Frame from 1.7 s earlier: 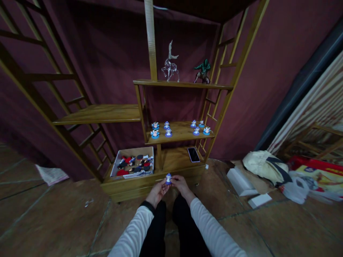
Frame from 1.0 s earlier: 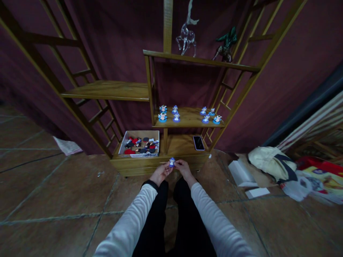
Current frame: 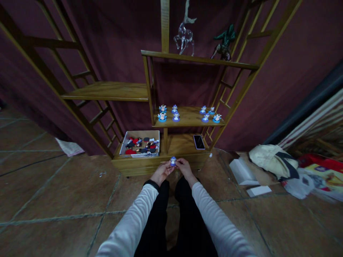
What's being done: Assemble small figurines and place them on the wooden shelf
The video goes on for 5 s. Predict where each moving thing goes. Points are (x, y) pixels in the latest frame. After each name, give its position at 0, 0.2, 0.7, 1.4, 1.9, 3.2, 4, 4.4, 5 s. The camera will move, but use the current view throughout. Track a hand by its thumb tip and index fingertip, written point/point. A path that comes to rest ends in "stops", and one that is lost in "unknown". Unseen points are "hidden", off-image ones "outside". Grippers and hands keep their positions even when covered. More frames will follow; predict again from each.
left hand: (171, 161)/(172, 162) (171, 161)/(172, 162) (172, 162)/(173, 163) (174, 163)/(174, 163) (172, 161)/(175, 163) (171, 160)/(175, 163) (178, 167)/(172, 163) (174, 163)/(173, 161) (170, 161)/(169, 162)

